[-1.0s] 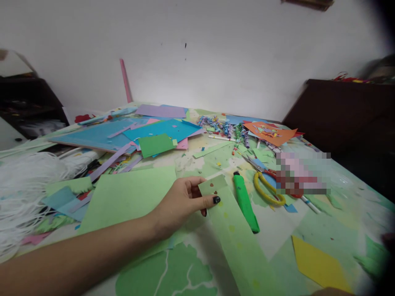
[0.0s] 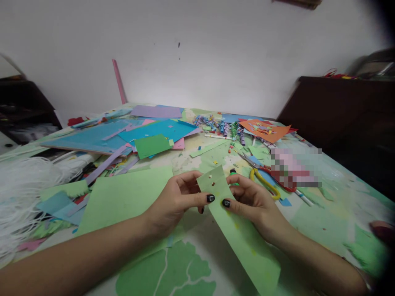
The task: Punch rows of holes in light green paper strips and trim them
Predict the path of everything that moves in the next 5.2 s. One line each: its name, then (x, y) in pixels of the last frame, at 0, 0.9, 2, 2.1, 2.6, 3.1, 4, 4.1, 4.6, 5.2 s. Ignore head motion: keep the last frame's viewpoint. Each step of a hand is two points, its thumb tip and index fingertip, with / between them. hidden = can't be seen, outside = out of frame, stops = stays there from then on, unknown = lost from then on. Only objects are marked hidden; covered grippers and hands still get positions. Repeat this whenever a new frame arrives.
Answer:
light green paper strip with holes: (238, 229) (242, 236) (241, 236) (240, 238) (238, 236) (237, 234) (238, 235) (238, 235) (240, 237) (239, 239)
left hand: (217, 197)/(213, 187) (214, 198)/(212, 187) (219, 199)/(213, 192) (219, 200)/(213, 198) (219, 204)/(217, 202) (217, 197)/(211, 195) (219, 199)/(217, 198) (216, 193)/(215, 195) (214, 197)/(208, 194) (216, 209)/(216, 203)
right hand: (224, 201)/(223, 188) (226, 208)/(221, 194) (225, 208)/(222, 202) (224, 209)/(220, 206) (226, 209)/(220, 205) (224, 206)/(220, 198) (223, 207)/(220, 197) (224, 206)/(220, 190) (224, 204)/(222, 185) (223, 212)/(219, 191)

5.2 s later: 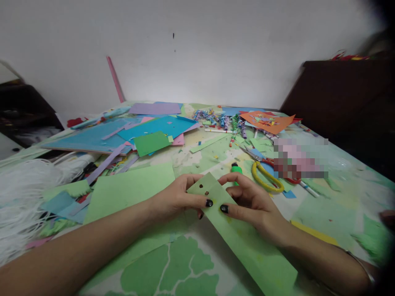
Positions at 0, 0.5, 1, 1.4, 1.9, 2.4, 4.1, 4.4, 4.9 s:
light green paper strip with holes: (240, 234) (239, 228) (239, 230) (237, 221) (231, 180) (213, 158) (202, 156) (198, 156) (197, 154)
yellow and red scissors: (264, 164) (264, 164) (264, 164) (264, 164) (264, 164) (262, 164) hidden (253, 169) (250, 173)
left hand: (216, 203)/(216, 197) (214, 192)/(211, 182) (216, 190)/(213, 189) (218, 194)/(216, 192) (219, 195)/(220, 175) (211, 187)/(207, 168) (207, 176)/(202, 164) (202, 171)/(198, 160) (197, 166)/(193, 155)
right hand: (223, 207)/(219, 185) (225, 202)/(223, 185) (226, 201)/(224, 185) (227, 200)/(224, 182) (247, 185)/(232, 190) (266, 178)/(266, 171) unknown

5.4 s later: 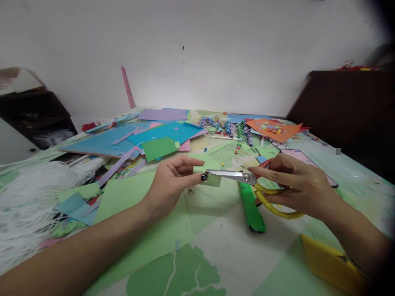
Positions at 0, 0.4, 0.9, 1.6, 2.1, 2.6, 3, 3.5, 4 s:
light green paper strip with holes: (205, 162) (206, 162) (207, 165) (212, 163) (199, 153) (211, 207) (212, 210) (215, 216) (215, 216)
yellow and red scissors: (258, 183) (258, 182) (259, 183) (261, 170) (266, 170) (283, 178) stops
green utility knife: (251, 206) (251, 206) (251, 206) (251, 206) (251, 206) (255, 204) (276, 172) (288, 163) (290, 164)
left hand: (207, 175)/(203, 164) (209, 176)/(205, 165) (206, 176)/(205, 165) (202, 177)/(208, 163) (192, 151)/(185, 162) (201, 170)/(191, 178) (203, 173)/(190, 181) (215, 166)/(215, 160) unknown
right hand: (262, 185)/(250, 172) (260, 186)/(250, 172) (263, 184)/(250, 174) (258, 178)/(254, 161) (266, 173)/(264, 167) (252, 191)/(233, 193) (267, 167)/(261, 157) (263, 165)/(262, 155) (259, 166)/(258, 156)

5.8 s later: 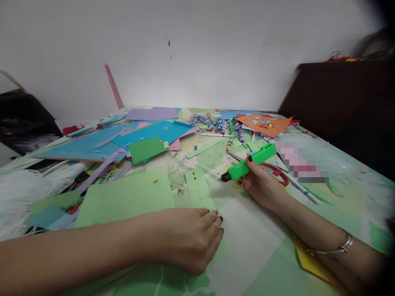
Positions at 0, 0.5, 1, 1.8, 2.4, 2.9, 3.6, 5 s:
green utility knife: (249, 163) (250, 161) (246, 158) (245, 164) (263, 170) (264, 170) (267, 175) (268, 176)
right hand: (245, 159)/(243, 165) (240, 168)/(245, 169) (242, 159)/(241, 161) (213, 179)/(212, 171) (215, 183)/(215, 178) (216, 183)/(214, 178) (216, 184)/(217, 180) (216, 184)/(217, 180)

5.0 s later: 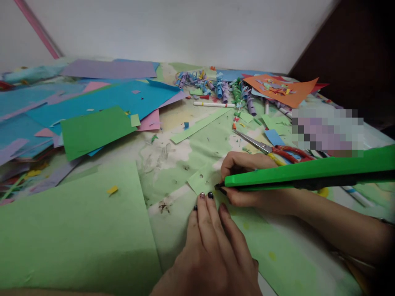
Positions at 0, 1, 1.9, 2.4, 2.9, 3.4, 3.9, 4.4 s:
light green paper strip with holes: (259, 233) (254, 230) (250, 228) (250, 228) (220, 228) (213, 218) (211, 219) (202, 188)
green utility knife: (309, 173) (309, 170) (304, 181) (305, 177) (284, 173) (278, 173) (281, 176) (293, 180)
left hand: (248, 246)/(228, 213) (206, 173)/(192, 179) (210, 178)/(189, 185) (208, 178)/(187, 184) (181, 202)/(161, 220) (186, 198)/(172, 206) (185, 198)/(171, 208) (182, 205)/(165, 221)
right hand: (226, 191)/(229, 185) (220, 197)/(234, 202) (222, 190)/(235, 201) (221, 189)/(238, 199) (214, 213)/(223, 221) (209, 209)/(223, 213) (210, 206)/(224, 211) (209, 214)/(226, 215)

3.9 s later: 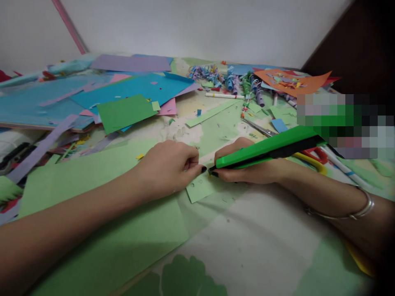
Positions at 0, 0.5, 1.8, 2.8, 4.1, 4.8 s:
light green paper strip with holes: (219, 184) (213, 159) (210, 159) stops
green utility knife: (281, 146) (290, 146) (287, 143) (285, 134) (285, 138) (287, 140)
left hand: (199, 167)/(187, 175) (196, 173)/(183, 181) (201, 174)/(181, 186) (211, 189)/(213, 166) (218, 188)/(213, 167) (211, 186)/(209, 167)

